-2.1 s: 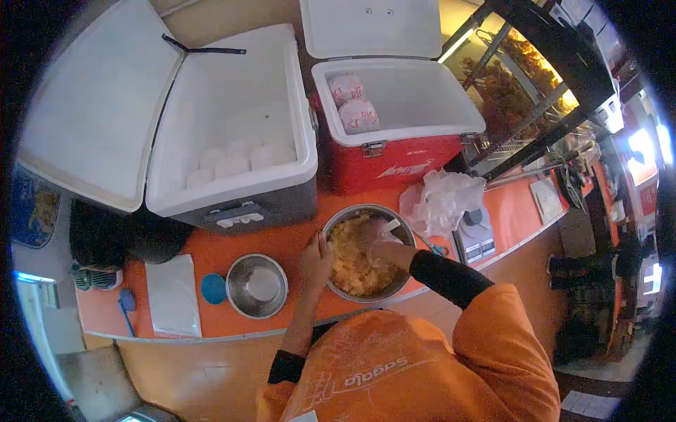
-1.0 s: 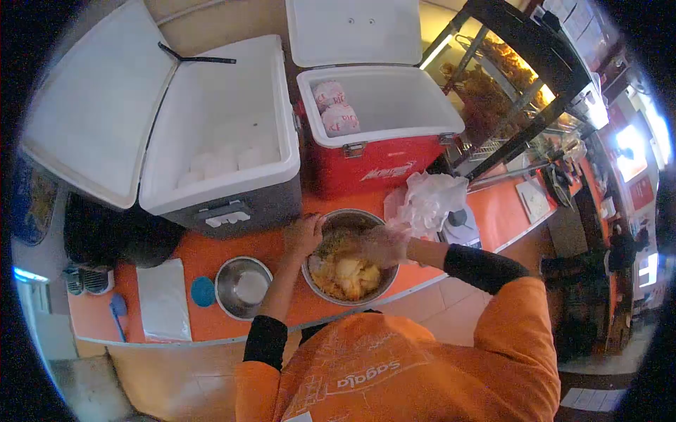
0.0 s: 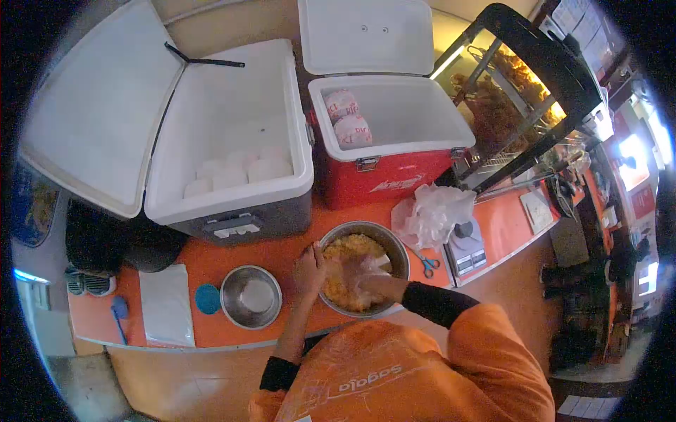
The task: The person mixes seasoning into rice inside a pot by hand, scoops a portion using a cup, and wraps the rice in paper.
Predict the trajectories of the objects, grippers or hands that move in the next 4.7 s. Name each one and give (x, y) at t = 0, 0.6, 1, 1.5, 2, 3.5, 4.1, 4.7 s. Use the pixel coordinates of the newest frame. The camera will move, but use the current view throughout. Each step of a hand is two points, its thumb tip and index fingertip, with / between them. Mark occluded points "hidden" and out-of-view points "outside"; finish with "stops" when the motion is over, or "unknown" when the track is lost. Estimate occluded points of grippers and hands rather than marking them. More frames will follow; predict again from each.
rice paddle: (348, 274) (342, 275) (338, 275) (345, 281) hidden hidden hidden (367, 259)
left hand: (319, 244)/(316, 248) (325, 235)/(324, 239) (330, 232)/(326, 236) (330, 231)/(326, 235) (333, 231)/(329, 236) (311, 249)/(310, 254) (334, 228)/(339, 222) (336, 227)/(335, 220)
right hand: (360, 282)/(361, 278) (351, 258)/(352, 250) (360, 281)/(345, 269) (363, 278)/(352, 265) (375, 268)/(374, 257) (360, 253)/(355, 245) (351, 268)/(338, 254) (386, 266)/(384, 257)

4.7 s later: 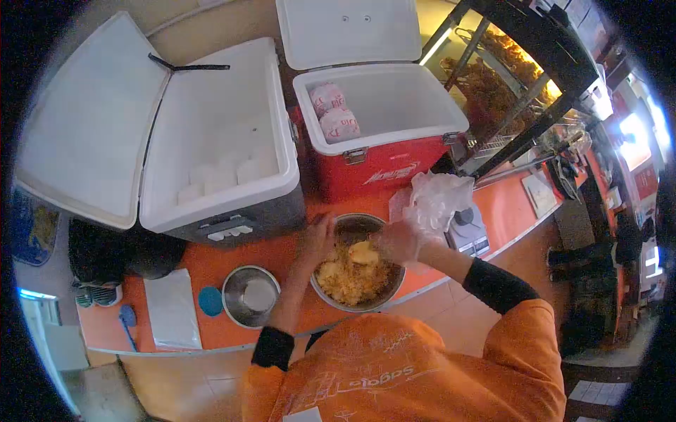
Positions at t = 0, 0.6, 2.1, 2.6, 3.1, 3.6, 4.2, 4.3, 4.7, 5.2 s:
rice paddle: (365, 252) hidden (348, 285) hidden hidden hidden (357, 277) hidden hidden hidden
left hand: (331, 222)/(330, 215) (316, 237)/(313, 242) (325, 221)/(320, 224) (325, 221)/(320, 227) (325, 222)/(321, 225) (333, 218)/(330, 216) stops
right hand: (385, 258)/(383, 250) (369, 274)/(361, 262) (360, 278)/(357, 268) (366, 278)/(365, 270) (364, 265)/(369, 259) (352, 261)/(345, 250) (367, 271)/(366, 263) (362, 253)/(355, 254) (369, 267)/(369, 258) (354, 260)/(357, 253)

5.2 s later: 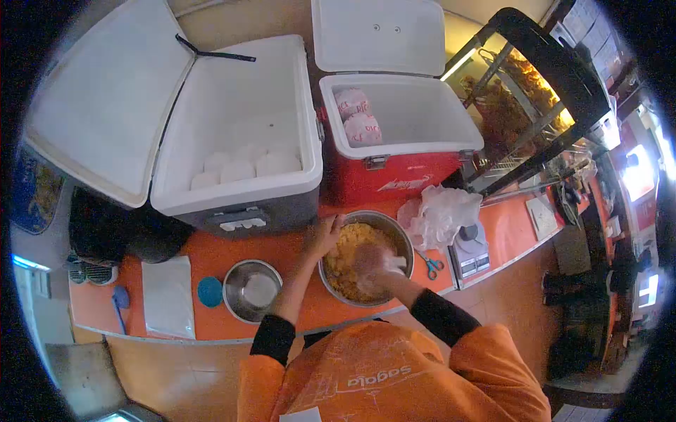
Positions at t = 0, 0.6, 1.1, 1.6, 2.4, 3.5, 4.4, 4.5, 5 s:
rice paddle: hidden hidden (373, 259) (354, 247) hidden hidden (351, 264) (360, 244) hidden
left hand: (341, 219)/(335, 219) (347, 216)/(348, 211) (339, 216)/(339, 218) (332, 227)/(333, 230) stops
right hand: (360, 264)/(363, 258) (359, 254)/(355, 249) (388, 260)/(381, 253) (364, 258)/(361, 246) (371, 249)/(370, 244) (380, 245)/(369, 243) (368, 266)/(359, 251) (384, 264)/(376, 249) (348, 252)/(345, 245)

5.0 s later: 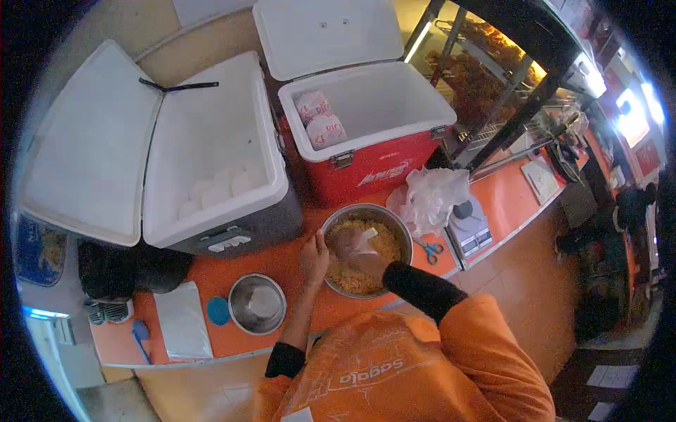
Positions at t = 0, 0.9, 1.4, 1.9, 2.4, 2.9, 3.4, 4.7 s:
left hand: (320, 231)/(321, 235) (322, 244)/(322, 248) (321, 244)/(319, 247) (320, 245)/(320, 250) (319, 246)/(320, 251) (318, 246)/(318, 249) (318, 246)/(318, 251) (318, 240)/(318, 246)
right hand: (342, 251)/(339, 245) (367, 251)/(367, 244) (351, 259)/(347, 253) (368, 243)/(366, 237) (378, 245)/(378, 242) (349, 253)/(350, 252) (357, 243)/(354, 252) (367, 234)/(357, 230)

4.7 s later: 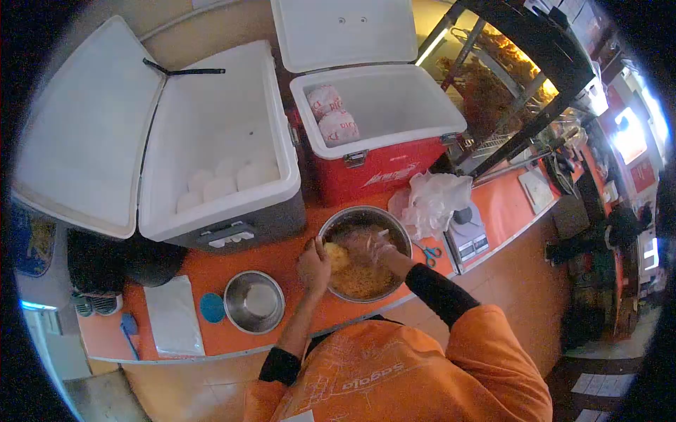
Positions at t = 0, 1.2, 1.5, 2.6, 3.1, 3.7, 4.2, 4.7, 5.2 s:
rice paddle: (339, 254) hidden hidden (372, 253) (361, 257) (343, 263) (357, 274) stops
left hand: (321, 240)/(319, 245) (326, 226)/(325, 231) (332, 222)/(328, 227) (331, 221)/(326, 230) (331, 221)/(327, 228) (338, 217)/(333, 222) (322, 242)/(321, 245) (321, 246)/(319, 244) (329, 226)/(328, 225)
right hand: (367, 235)/(357, 230) (374, 216)/(360, 214) (383, 245)/(378, 237) (379, 258)/(376, 247) (362, 254)/(367, 240) (368, 257)/(356, 251) (367, 270)/(370, 263) (377, 262)/(381, 248) (351, 257)/(340, 248)

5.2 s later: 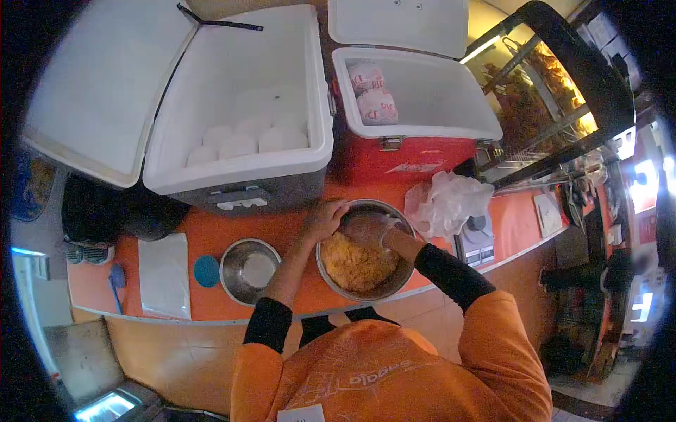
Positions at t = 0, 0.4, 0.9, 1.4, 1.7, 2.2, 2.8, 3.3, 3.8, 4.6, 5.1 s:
left hand: (345, 207)/(343, 205) (352, 206)/(347, 203) (323, 232)/(323, 234) (334, 211)/(333, 208) (340, 206)/(340, 204) (347, 207)/(343, 203) (321, 223)/(319, 223) (324, 218)/(324, 223) (325, 216)/(323, 220) (334, 209)/(330, 210) (332, 208)/(329, 210)
right hand: (360, 242)/(350, 231) (385, 261)/(376, 255) (362, 243)/(360, 235) (358, 238)/(355, 227) (357, 242)/(349, 231) (393, 259)/(384, 253) (358, 244)/(354, 233) (346, 258)/(344, 242) (353, 244)/(353, 236) (364, 241)/(360, 234) (376, 240)/(372, 235)

